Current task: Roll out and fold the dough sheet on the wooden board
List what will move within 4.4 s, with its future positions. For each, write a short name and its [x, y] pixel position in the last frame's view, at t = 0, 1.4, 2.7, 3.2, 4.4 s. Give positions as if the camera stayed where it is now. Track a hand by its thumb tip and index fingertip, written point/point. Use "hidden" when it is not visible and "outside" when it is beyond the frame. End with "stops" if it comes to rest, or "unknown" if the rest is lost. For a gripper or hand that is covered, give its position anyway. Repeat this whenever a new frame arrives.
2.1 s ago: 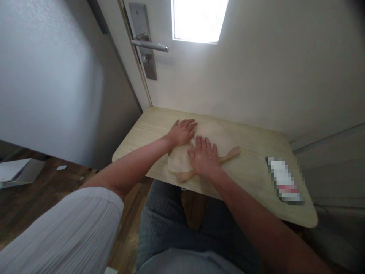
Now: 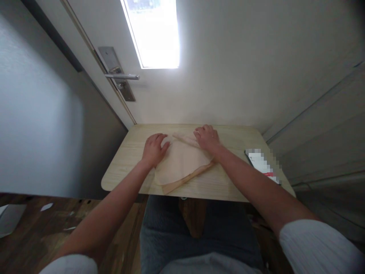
wooden rolling pin: [189, 141] [191, 141] [194, 147] [198, 158] [186, 153]
pale dough sheet: [185, 157] [188, 159] [189, 163] [189, 155] [180, 161]
left hand: [169, 143]/[169, 137] [187, 130]/[182, 133] [192, 143]/[191, 135] [196, 168]/[195, 155] [171, 196]/[170, 182]
right hand: [195, 133]/[196, 133] [193, 126]/[197, 129] [198, 138]/[201, 132] [202, 163]/[206, 149] [197, 161]/[201, 159]

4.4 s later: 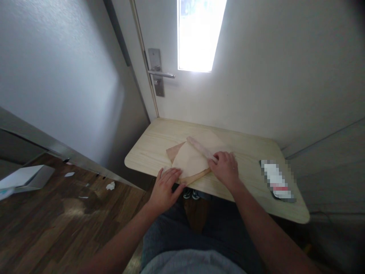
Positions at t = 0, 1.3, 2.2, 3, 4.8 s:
wooden rolling pin: [201, 149] [185, 160] [218, 148] [203, 137] [185, 134]
pale dough sheet: [196, 154] [201, 150] [199, 153] [196, 151] [246, 114]
left hand: [183, 183]/[183, 170] [173, 155]/[175, 147] [177, 167]/[174, 173] [180, 144]/[179, 146] [216, 135]/[220, 139]
right hand: [211, 158]/[214, 157] [186, 176]/[185, 165] [225, 160]/[224, 156] [210, 142]/[208, 139] unknown

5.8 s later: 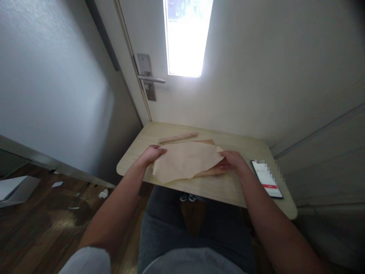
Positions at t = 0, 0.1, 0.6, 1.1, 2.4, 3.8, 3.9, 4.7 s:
wooden rolling pin: [179, 139] [179, 139] [179, 139] [179, 139] [179, 139] [179, 139] [179, 138] [191, 145]
pale dough sheet: [187, 160] [186, 161] [186, 163] [206, 162] [213, 162] [197, 159] [196, 158] [194, 156]
left hand: [168, 152]/[167, 153] [167, 152]/[165, 152] [161, 153]/[160, 156] [177, 152]/[177, 152] [176, 150]/[177, 151] [186, 161]/[183, 149] [185, 162]/[183, 149] [178, 149]/[175, 141]
right hand: [218, 154]/[217, 155] [218, 151]/[218, 153] [225, 157]/[224, 160] [246, 158]/[247, 159] [254, 156]/[262, 153] [199, 149]/[204, 141] [194, 143]/[198, 135] [200, 151]/[201, 149]

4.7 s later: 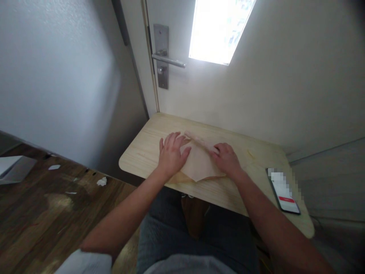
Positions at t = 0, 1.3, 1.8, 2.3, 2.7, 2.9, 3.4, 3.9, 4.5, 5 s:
wooden rolling pin: [202, 144] [194, 144] [200, 152] [205, 164] [200, 166] [201, 166] [196, 160] [196, 162] [198, 156] [199, 154]
pale dough sheet: [208, 158] [211, 157] [208, 159] [214, 160] stops
left hand: [190, 148]/[187, 138] [203, 131]/[203, 130] [199, 140]/[193, 144] [182, 171]/[182, 162] [196, 169]/[192, 160] [198, 172]/[194, 161] [189, 158]/[185, 147] [192, 162]/[188, 151] [196, 158]/[191, 152] [195, 147]/[191, 139]
right hand: [212, 152]/[213, 149] [190, 151]/[194, 142] [206, 158]/[206, 155] [218, 170]/[215, 166] [207, 163]/[203, 160] [208, 157]/[206, 149] [198, 145]/[198, 139] [201, 148]/[203, 142] [205, 148]/[207, 147] [204, 145]/[203, 137]

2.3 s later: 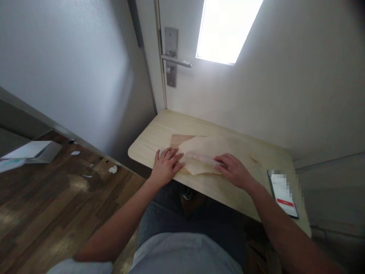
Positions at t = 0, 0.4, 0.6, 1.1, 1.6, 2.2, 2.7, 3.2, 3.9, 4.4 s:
wooden rolling pin: [204, 159] [200, 160] [201, 160] [196, 154] [196, 157] [199, 152] [201, 150] [197, 140] [198, 147] [196, 139]
left hand: [182, 164]/[183, 156] [195, 163]/[192, 154] [196, 166]/[194, 155] [189, 153]/[187, 143] [192, 156]/[189, 146] [196, 153]/[192, 148] [196, 143]/[193, 136] [192, 132]/[190, 132] [191, 141]/[188, 134] [192, 133]/[190, 128]
right hand: [216, 166]/[214, 162] [206, 159]/[203, 156] [207, 153]/[207, 145] [200, 141]/[201, 136] [202, 145]/[205, 139] [206, 144]/[208, 144] [205, 142]/[206, 135] [202, 135]/[204, 129] [203, 143]/[206, 137] [202, 134]/[204, 130]

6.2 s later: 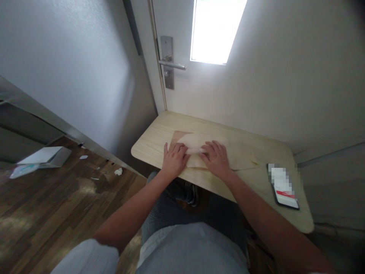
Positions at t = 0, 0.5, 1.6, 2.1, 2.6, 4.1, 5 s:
wooden rolling pin: [194, 151] [189, 151] [186, 142] [190, 158] [190, 147] [188, 137] [188, 136]
pale dough sheet: [211, 153] [212, 152] [207, 154] [210, 154] [211, 153] [204, 156] [204, 155]
left hand: [189, 156]/[188, 150] [188, 152]/[183, 141] [181, 138]/[180, 132] [188, 158]/[183, 146] [186, 143]/[182, 135] [184, 121]/[181, 126] [184, 121]/[181, 126]
right hand: [201, 154]/[202, 149] [194, 142]/[196, 134] [190, 132]/[193, 127] [197, 151]/[201, 142] [194, 139]/[198, 133] [193, 119]/[198, 122] [193, 119]/[198, 123]

